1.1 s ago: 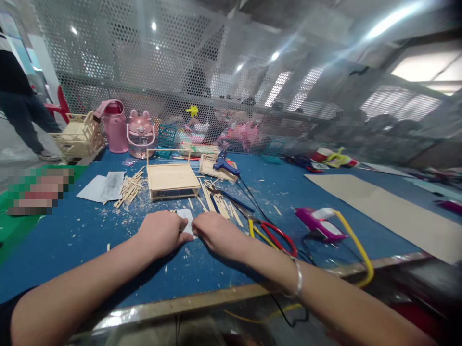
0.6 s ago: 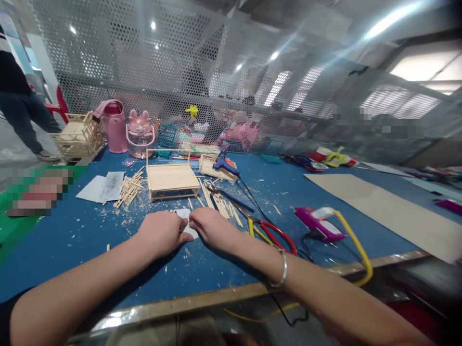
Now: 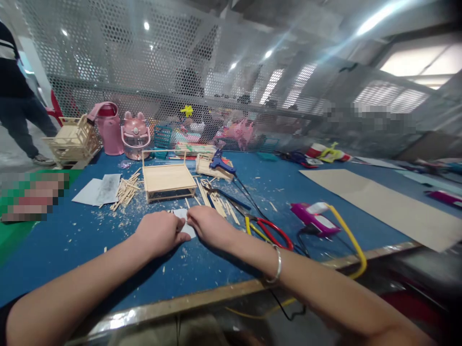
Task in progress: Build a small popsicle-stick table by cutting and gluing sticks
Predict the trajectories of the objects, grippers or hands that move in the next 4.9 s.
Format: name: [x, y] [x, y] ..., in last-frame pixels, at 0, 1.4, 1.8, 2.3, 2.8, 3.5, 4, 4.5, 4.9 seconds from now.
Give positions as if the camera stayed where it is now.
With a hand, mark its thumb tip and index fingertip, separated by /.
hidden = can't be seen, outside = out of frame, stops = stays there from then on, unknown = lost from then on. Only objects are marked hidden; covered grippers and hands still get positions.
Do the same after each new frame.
scissors with red and yellow handles: [258, 228] [258, 228] [258, 228] [258, 228] [258, 228] [258, 216] [200, 213] stops
left hand: [189, 235]/[181, 229] [175, 197]/[178, 190] [180, 199]/[182, 204] [173, 207]/[178, 206] [187, 201]/[185, 199] [183, 198]/[184, 205] [175, 198]/[182, 199] [175, 204]/[184, 203] [170, 206]/[181, 205]
right hand: [191, 225]/[192, 231] [187, 197]/[194, 209] [183, 197]/[183, 209] [170, 233]/[160, 229] [266, 232]/[260, 225] [251, 223]/[239, 204] [187, 235]/[188, 202] [185, 235]/[186, 202] [184, 231]/[186, 204]

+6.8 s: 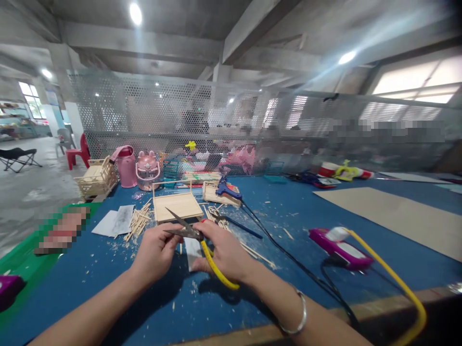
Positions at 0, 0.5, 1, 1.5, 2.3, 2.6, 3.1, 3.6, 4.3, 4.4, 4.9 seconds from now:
scissors with red and yellow handles: [204, 245] [205, 245] [206, 244] [214, 236] [219, 231] [218, 232] [219, 231] [204, 242] [203, 244] stops
short wooden stick: [180, 235] [181, 236] [183, 234] [195, 237] [194, 236] [195, 240] [189, 229] [182, 229] [181, 233] stops
left hand: [179, 233]/[188, 237] [182, 235]/[191, 234] [184, 233]/[185, 245] [193, 237]/[199, 237] [188, 237]/[192, 237] [196, 246]/[197, 241] [191, 228]/[190, 243] [185, 223]/[187, 233] [185, 229]/[189, 236] [184, 229]/[188, 236] [186, 230]/[190, 241]
right hand: [189, 271]/[189, 232] [189, 272]/[192, 231] [189, 258]/[192, 237] [197, 230]/[196, 224] [201, 228]/[204, 217] [199, 231]/[202, 219] [199, 234]/[201, 218] [188, 264]/[188, 227] [188, 272]/[189, 228] [188, 273]/[189, 228] [191, 278]/[188, 230]

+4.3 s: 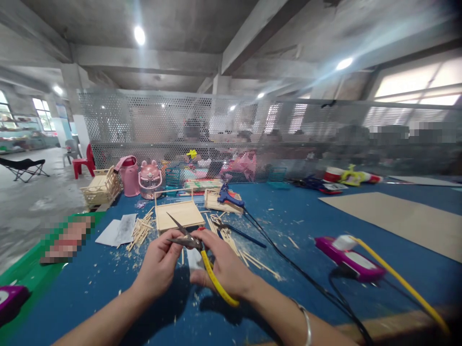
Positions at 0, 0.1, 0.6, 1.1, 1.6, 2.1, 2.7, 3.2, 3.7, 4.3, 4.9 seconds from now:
scissors with red and yellow handles: [204, 254] [203, 255] [204, 256] [205, 259] [206, 259] [205, 256] [204, 251] [204, 254] [205, 255] [204, 257] [215, 238]
short wooden stick: [181, 242] [181, 243] [181, 245] [182, 248] [184, 247] [184, 241] [183, 242] [183, 244] [183, 245] [183, 246] [181, 231]
left hand: [185, 238]/[189, 245] [184, 238]/[188, 245] [186, 239]/[190, 250] [186, 245]/[191, 257] [185, 244]/[187, 258] [185, 238]/[186, 252] [187, 240]/[189, 240] [185, 244]/[187, 240] [184, 245]/[189, 242] [186, 243]/[190, 242] [184, 234]/[182, 233]
right hand: [189, 282]/[189, 237] [188, 284]/[189, 237] [191, 288]/[188, 239] [190, 282]/[190, 246] [192, 275]/[190, 249] [189, 259]/[188, 251] [188, 278]/[191, 240] [188, 283]/[191, 237] [189, 286]/[190, 240] [187, 284]/[191, 244] [198, 240]/[203, 230]

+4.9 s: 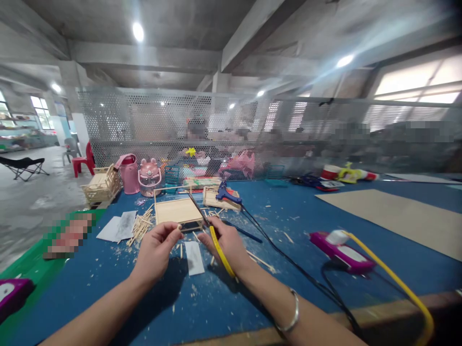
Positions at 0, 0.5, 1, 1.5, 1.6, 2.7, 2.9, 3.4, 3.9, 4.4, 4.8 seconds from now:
scissors with red and yellow handles: [212, 234] [213, 234] [211, 239] [208, 239] [206, 239] [201, 243] stops
short wooden stick: [179, 227] [184, 232] [195, 243] [193, 244] [192, 247] [180, 232] [180, 232] [180, 235] [180, 236] [180, 238] [180, 234]
left hand: [182, 229]/[181, 229] [187, 231]/[186, 246] [197, 248]/[196, 257] [194, 252]/[198, 240] [194, 250]/[198, 242] [182, 230]/[185, 231] [182, 232]/[186, 232] [180, 235]/[184, 233] [180, 236]/[184, 235] stops
right hand: [196, 235]/[201, 226] [198, 235]/[200, 227] [196, 241]/[196, 235] [197, 241]/[195, 228] [196, 243]/[194, 228] [186, 264]/[189, 227] [186, 265]/[189, 227] [185, 269]/[188, 229] [186, 269]/[188, 230] [186, 261]/[188, 230] [187, 258]/[190, 233]

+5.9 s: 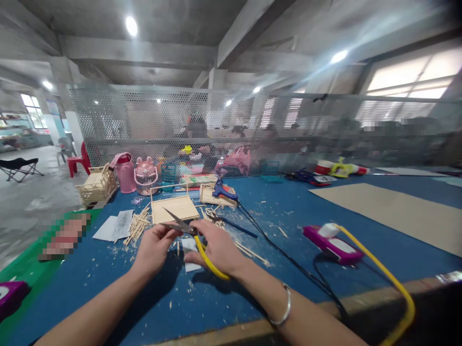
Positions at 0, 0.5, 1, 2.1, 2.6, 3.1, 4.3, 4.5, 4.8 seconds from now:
scissors with red and yellow handles: [199, 240] [198, 241] [197, 241] [261, 251] stops
short wooden stick: [178, 229] [177, 232] [179, 232] [184, 236] [187, 237] hidden hidden hidden hidden
left hand: [181, 229]/[183, 229] [179, 233]/[181, 230] [181, 233]/[183, 232] [186, 233]/[183, 240] [188, 235]/[189, 241] [195, 263]/[187, 261] [194, 266]/[185, 257] stops
right hand: [183, 259]/[188, 229] [183, 268]/[187, 229] [182, 260]/[187, 231] [192, 249]/[184, 229] [192, 235]/[188, 237] [196, 253]/[199, 254] [193, 256]/[197, 258] stops

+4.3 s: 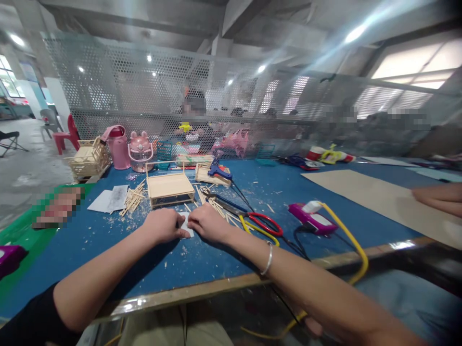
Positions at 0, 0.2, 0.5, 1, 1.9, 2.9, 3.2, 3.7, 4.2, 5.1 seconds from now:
left hand: [189, 234]/[181, 227] [189, 235]/[181, 226] [189, 235]/[183, 225] [190, 234]/[184, 224] [189, 235]/[183, 226] [188, 215]/[182, 217] [186, 216]/[187, 216] [188, 206]/[186, 220] [192, 232]/[189, 222] [192, 232]/[183, 228]
right hand: [188, 226]/[192, 228] [189, 225]/[192, 228] [189, 225]/[192, 228] [188, 227]/[192, 230] [188, 224]/[191, 226] [181, 210]/[190, 219] [187, 205]/[191, 216] [186, 210]/[183, 209] [190, 218]/[195, 221] [190, 228]/[195, 227]

